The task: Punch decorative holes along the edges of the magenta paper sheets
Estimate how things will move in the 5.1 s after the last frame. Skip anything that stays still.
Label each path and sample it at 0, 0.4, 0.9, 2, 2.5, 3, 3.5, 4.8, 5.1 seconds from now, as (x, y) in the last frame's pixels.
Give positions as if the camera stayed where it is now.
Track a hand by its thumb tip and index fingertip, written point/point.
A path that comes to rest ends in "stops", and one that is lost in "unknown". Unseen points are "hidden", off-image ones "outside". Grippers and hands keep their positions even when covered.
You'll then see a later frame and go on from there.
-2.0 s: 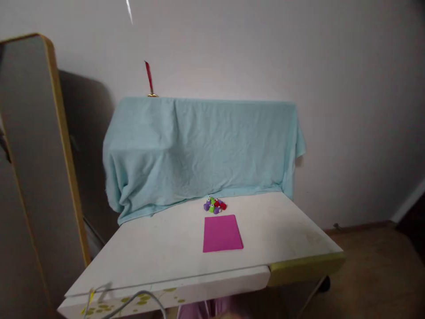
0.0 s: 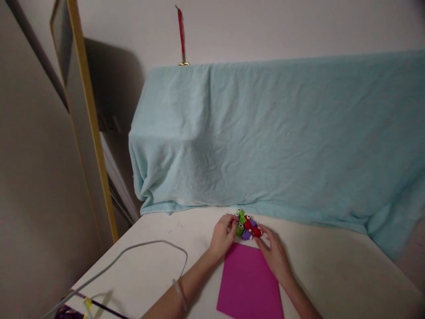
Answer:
red craft hole punch: (257, 232) (259, 234) (258, 233) (275, 228) (291, 233) (286, 238) (278, 246) (274, 251) (274, 251)
left hand: (236, 222)/(240, 222) (242, 228)/(246, 228) (254, 238)/(255, 228) (265, 250)/(267, 244) (269, 267)/(272, 252) (265, 256)/(268, 255) (263, 245)/(265, 248) stops
right hand: (259, 238)/(259, 226) (259, 237)/(259, 232) (260, 239)/(260, 234) (276, 232)/(275, 223) (293, 236)/(290, 231) (292, 237)/(289, 235) (281, 242)/(277, 240) (275, 243)/(273, 246) (275, 244)/(273, 246)

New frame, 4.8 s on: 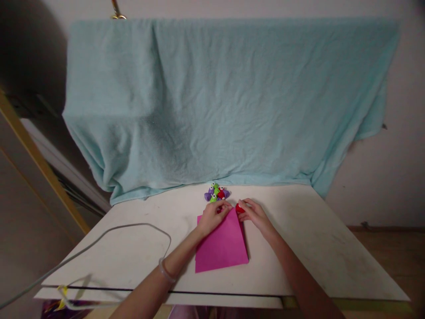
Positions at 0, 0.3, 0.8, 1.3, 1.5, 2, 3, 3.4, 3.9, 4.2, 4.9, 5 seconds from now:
right hand: (240, 202)/(239, 206) (240, 203)/(239, 206) (239, 204)/(239, 205) (238, 204)/(238, 205) (239, 203)/(238, 204) (237, 205)/(237, 207) (235, 210)/(234, 207) (235, 208)/(233, 212) (238, 204)/(238, 210) stops

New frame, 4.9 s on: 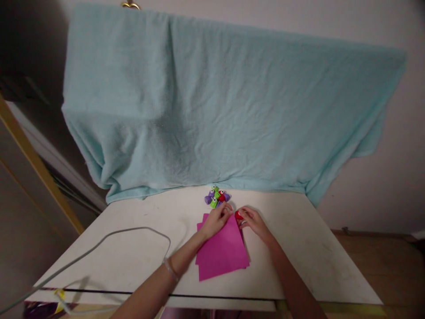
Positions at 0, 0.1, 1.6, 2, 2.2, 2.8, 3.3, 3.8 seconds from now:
right hand: (240, 212)/(238, 214) (241, 212)/(238, 214) (241, 212)/(239, 214) (240, 215)/(237, 215) (240, 218)/(236, 217) (239, 217)/(236, 216) (238, 221)/(236, 216) (237, 223)/(236, 218)

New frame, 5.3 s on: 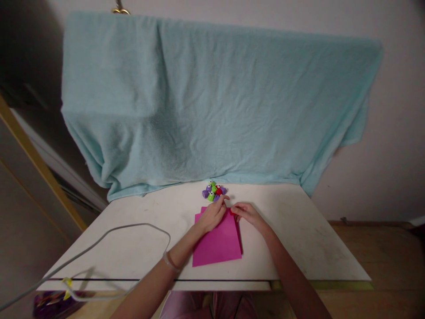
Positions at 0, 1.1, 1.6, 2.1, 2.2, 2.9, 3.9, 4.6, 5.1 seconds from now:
magenta paper sheet: (217, 237) (227, 241) stops
left hand: (225, 207)/(230, 201) (231, 212)/(231, 203) (231, 213)/(230, 214) stops

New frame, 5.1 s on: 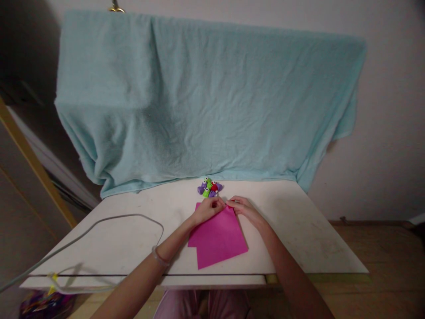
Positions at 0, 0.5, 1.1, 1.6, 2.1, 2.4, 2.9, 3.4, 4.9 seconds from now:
red craft hole punch: (230, 206) (231, 207) (238, 197) (239, 196) (232, 201) (232, 201) (235, 199) (236, 195) (229, 198)
left hand: (225, 207)/(225, 208) (225, 207)/(225, 209) (225, 207)/(224, 209) (224, 203)/(226, 200) (227, 205)/(229, 202) (227, 205)/(228, 202) (227, 205)/(228, 204) (221, 195)/(224, 189) (226, 202)/(226, 202)
right hand: (228, 202)/(229, 205) (229, 202)/(229, 205) (237, 191)/(236, 196) (242, 190)/(234, 201) (234, 194)/(228, 208) (233, 195)/(227, 209) (238, 190)/(231, 204) (240, 188)/(232, 198) (235, 191)/(226, 206)

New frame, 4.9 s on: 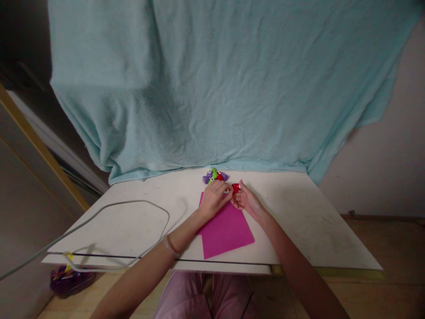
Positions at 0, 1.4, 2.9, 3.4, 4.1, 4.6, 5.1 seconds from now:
red craft hole punch: (236, 188) (272, 180) (250, 182) (239, 189) (239, 189) (239, 188) (237, 191)
magenta paper sheet: (226, 226) (222, 225) (224, 228) (225, 221) (224, 218) stops
left hand: (232, 193)/(232, 192) (234, 203)/(232, 198) (233, 204)/(229, 200) (230, 190)/(230, 194) (231, 188)/(232, 182) stops
right hand: (242, 181)/(231, 196) (278, 175)/(268, 179) (252, 177)/(249, 185) (241, 184)/(241, 192) (241, 183)/(240, 192) (240, 184)/(240, 192) (237, 187)/(237, 192)

